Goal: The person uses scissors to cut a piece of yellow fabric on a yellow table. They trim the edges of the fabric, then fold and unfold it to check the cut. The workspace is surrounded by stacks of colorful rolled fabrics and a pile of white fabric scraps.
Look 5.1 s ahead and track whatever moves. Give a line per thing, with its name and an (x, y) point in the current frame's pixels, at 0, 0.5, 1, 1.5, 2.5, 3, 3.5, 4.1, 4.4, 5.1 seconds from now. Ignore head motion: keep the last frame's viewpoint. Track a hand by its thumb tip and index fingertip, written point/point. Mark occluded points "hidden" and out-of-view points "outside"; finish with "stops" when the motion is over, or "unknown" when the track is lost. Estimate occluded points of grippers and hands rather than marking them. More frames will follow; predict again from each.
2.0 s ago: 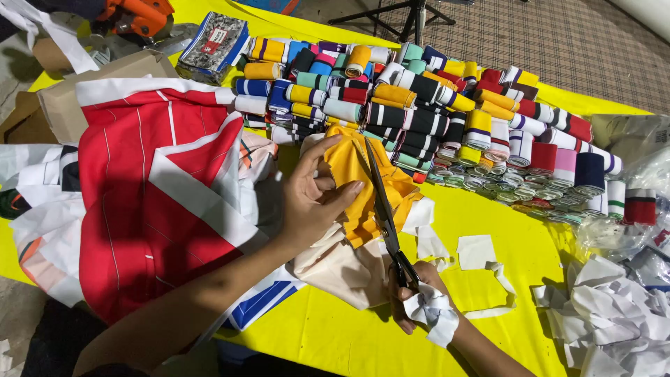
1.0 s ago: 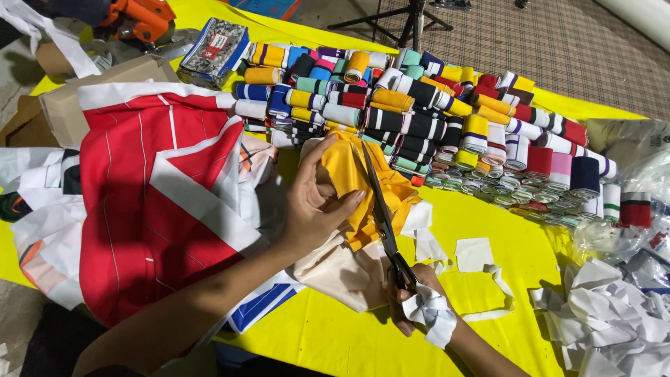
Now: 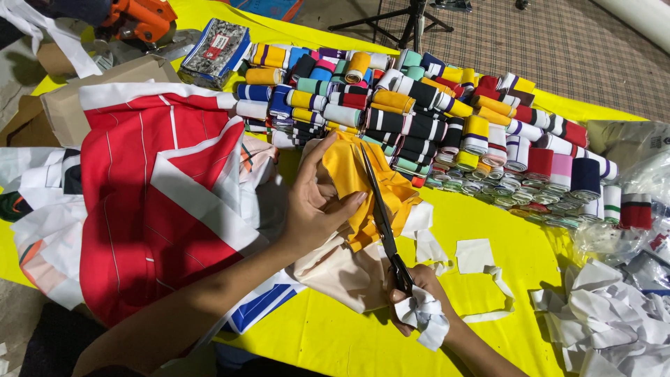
large black scissors with white cloth on the handle: (388, 244) (387, 243) (389, 244) (389, 243) (384, 246) (413, 236) (434, 189) (460, 224) (509, 203) (423, 153)
yellow fabric piece with white and cream panels: (361, 202) (361, 202) (361, 202) (361, 202) (359, 202) (350, 206) (365, 222) (386, 235) (388, 232) (354, 207)
left hand: (363, 196)/(335, 138) (361, 195)/(333, 136) (361, 195)/(333, 136) (362, 195)/(335, 134) (328, 154)/(314, 118) (311, 153)/(310, 131) (358, 269)/(350, 237) (368, 219)/(360, 220) (364, 198)/(364, 181) (324, 192)/(268, 142)
right hand: (390, 296)/(395, 302) (384, 292)/(397, 300) (387, 293)/(396, 300) (392, 292)/(403, 303) (387, 298)/(399, 305) (421, 298)/(412, 294) (389, 260)/(389, 245) (417, 291)/(423, 287) (456, 255)/(463, 254) (401, 187)/(399, 208)

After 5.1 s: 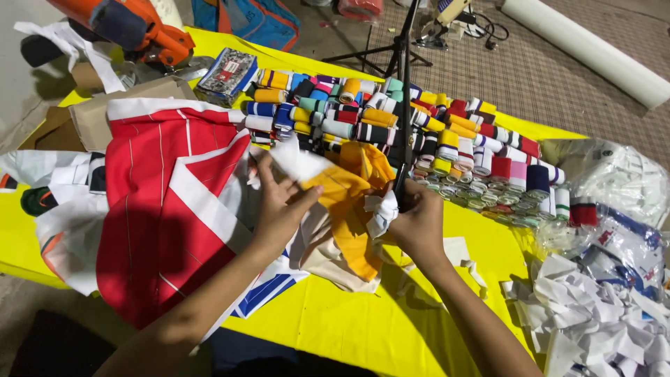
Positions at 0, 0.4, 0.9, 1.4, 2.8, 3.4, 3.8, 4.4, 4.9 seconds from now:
large black scissors with white cloth on the handle: (405, 159) (407, 159) (416, 158) (423, 185) (399, 247) (393, 249) (388, 245) (385, 242) (383, 240)
yellow fabric piece with white and cream panels: (348, 204) (349, 204) (357, 208) (362, 209) (357, 202) stops
left hand: (323, 191)/(275, 149) (296, 180)/(267, 160) (344, 230)/(334, 228) (350, 228)/(331, 197) (328, 175)/(320, 144) (344, 198)/(329, 151) (351, 206)/(333, 154) (354, 211)/(333, 157) (356, 212)/(333, 157)
right hand: (387, 188)/(386, 206) (391, 188)/(392, 208) (390, 195)/(392, 207) (394, 223)/(400, 233) (421, 280)/(427, 297) (416, 291)/(413, 299) (396, 288)/(412, 299) (394, 280)/(408, 299) (394, 277)/(406, 300)

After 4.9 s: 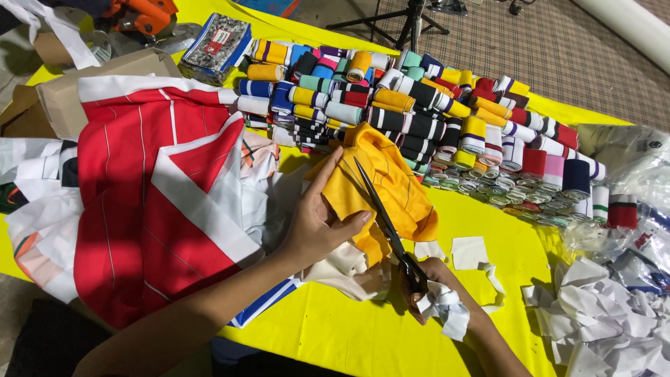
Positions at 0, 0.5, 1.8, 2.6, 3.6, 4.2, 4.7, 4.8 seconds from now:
left hand: (366, 216)/(341, 151) (366, 216)/(339, 151) (368, 220)/(340, 152) (369, 223)/(342, 152) (371, 228)/(345, 153) (357, 200)/(337, 149) (362, 210)/(341, 148) (363, 213)/(348, 155)
right hand: (409, 292)/(420, 311) (400, 298)/(409, 301) (393, 299)/(412, 305) (401, 299)/(410, 305) (410, 295)/(418, 308) (406, 297)/(419, 306) stops

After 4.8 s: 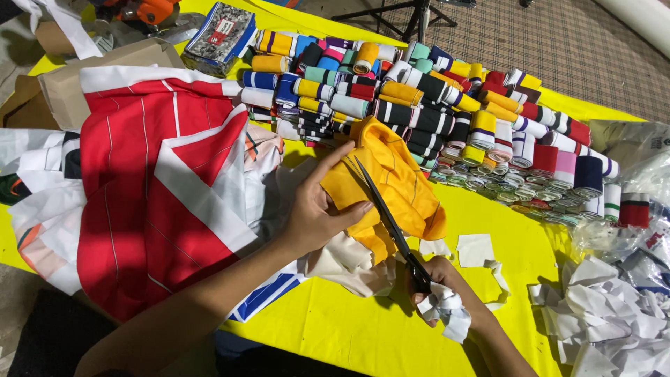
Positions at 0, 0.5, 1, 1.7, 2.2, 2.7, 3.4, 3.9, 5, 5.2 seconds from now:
left hand: (368, 207)/(354, 148) (369, 207)/(354, 146) (367, 205)/(349, 142) (365, 201)/(344, 143) (364, 203)/(348, 145) (367, 205)/(346, 144) (369, 207)/(345, 141) (371, 210)/(347, 143) (359, 187)/(343, 141) (363, 194)/(344, 141)

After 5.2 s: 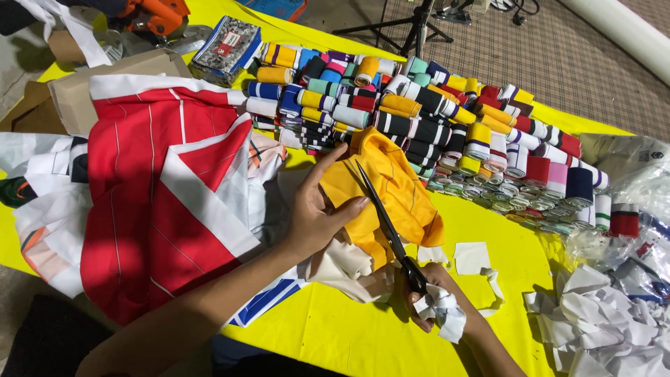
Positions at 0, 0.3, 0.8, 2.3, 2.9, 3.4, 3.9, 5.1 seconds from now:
left hand: (363, 202)/(345, 150) (366, 206)/(347, 152) (368, 212)/(352, 152) (370, 215)/(351, 153) (362, 205)/(339, 145) (367, 210)/(347, 152) (368, 209)/(347, 152) (374, 222)/(348, 153)

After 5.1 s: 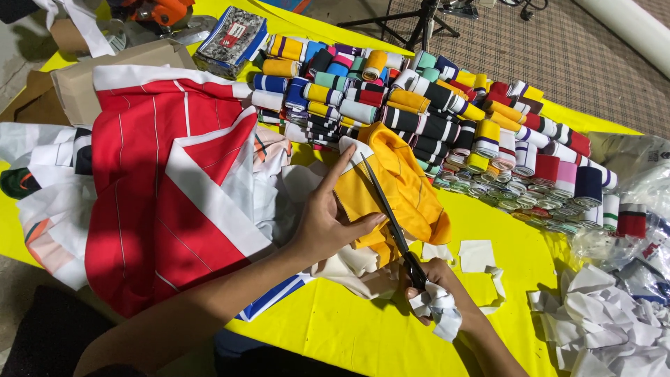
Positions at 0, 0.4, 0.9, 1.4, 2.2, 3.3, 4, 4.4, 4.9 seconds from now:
large black scissors with white cloth on the handle: (401, 242) (402, 241) (401, 242) (399, 242) (398, 242) (400, 240) (405, 236) (415, 242) (422, 252)
left hand: (380, 219)/(355, 148) (369, 199)/(357, 150) (371, 203)/(354, 148) (372, 205)/(351, 148) (374, 207)/(352, 148) (379, 214)/(354, 153) (374, 204)/(353, 153) (358, 185)/(353, 143) (362, 205)/(370, 161)
right hand: (403, 293)/(415, 304) (404, 289)/(419, 304) (406, 292)/(421, 305) (406, 294)/(420, 309) (403, 291)/(411, 304) (398, 291)/(411, 298) (411, 283)/(414, 295) (430, 286)/(433, 309) (443, 305)/(454, 316)

